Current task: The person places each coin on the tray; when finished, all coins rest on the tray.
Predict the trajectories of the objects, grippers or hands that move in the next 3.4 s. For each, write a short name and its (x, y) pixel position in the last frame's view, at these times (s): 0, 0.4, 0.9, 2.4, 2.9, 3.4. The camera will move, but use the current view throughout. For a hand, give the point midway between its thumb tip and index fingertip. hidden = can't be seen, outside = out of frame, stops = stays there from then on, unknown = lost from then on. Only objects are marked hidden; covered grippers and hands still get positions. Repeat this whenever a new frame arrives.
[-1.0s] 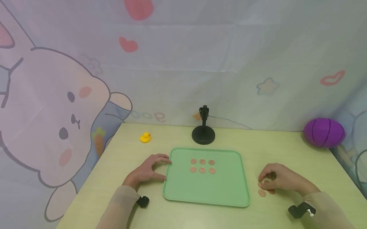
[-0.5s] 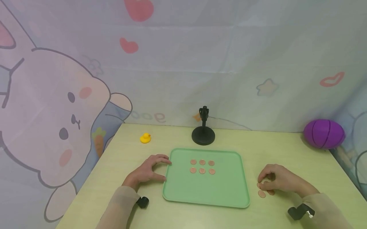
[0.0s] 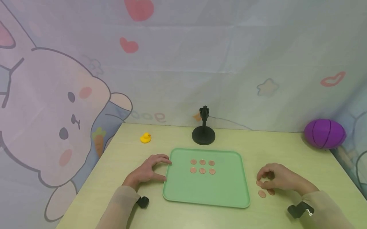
copper coin: (259, 183) (259, 182) (258, 182) (258, 176) (257, 174) (255, 171)
right hand: (253, 178) (253, 178) (253, 179) (252, 172) (249, 170) (248, 167)

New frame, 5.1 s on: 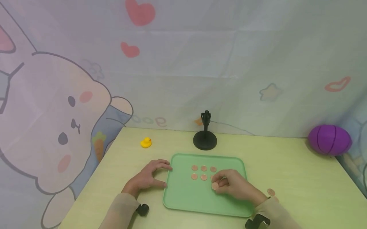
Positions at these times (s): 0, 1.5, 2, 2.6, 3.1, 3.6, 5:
copper coin: (215, 186) (196, 190) (194, 188) stops
right hand: (211, 182) (194, 186) (193, 183) (193, 181) (192, 180) (214, 175) (257, 181)

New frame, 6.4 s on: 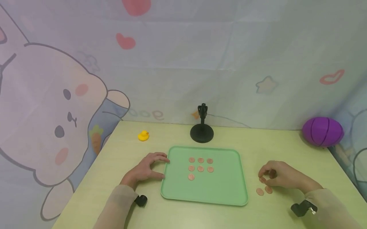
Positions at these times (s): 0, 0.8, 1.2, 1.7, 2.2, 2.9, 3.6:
copper coin: (263, 180) (262, 180) (261, 179) (262, 179) (260, 176) (258, 172) (257, 169)
right hand: (255, 176) (255, 176) (255, 176) (255, 176) (254, 172) (252, 170) (249, 167)

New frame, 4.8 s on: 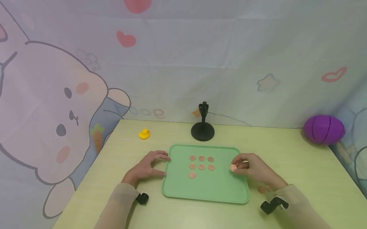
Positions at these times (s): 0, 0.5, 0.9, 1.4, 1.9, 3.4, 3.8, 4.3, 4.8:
copper coin: (233, 168) (217, 174) (207, 179) (204, 179) (203, 177) stops
right hand: (228, 165) (213, 170) (204, 175) (201, 175) (201, 173) (204, 170) (225, 164) (246, 168) (257, 177)

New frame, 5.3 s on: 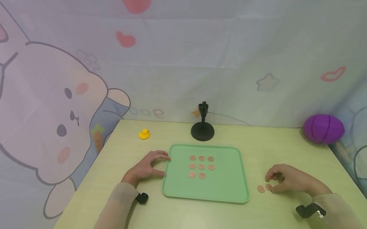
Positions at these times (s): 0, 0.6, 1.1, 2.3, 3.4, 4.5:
copper coin: (269, 187) (268, 185) (268, 185) (268, 185) (266, 178) (252, 169)
right hand: (261, 180) (261, 180) (261, 180) (260, 180) (257, 175) (244, 165)

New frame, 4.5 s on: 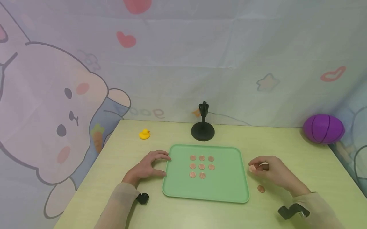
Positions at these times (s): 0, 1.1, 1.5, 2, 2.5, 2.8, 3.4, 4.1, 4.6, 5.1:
copper coin: (252, 169) (221, 175) (218, 178) (215, 178) (213, 177) stops
right hand: (244, 165) (217, 172) (213, 174) (211, 174) (209, 173) (209, 173) (209, 172) (231, 165) (245, 171) (251, 181)

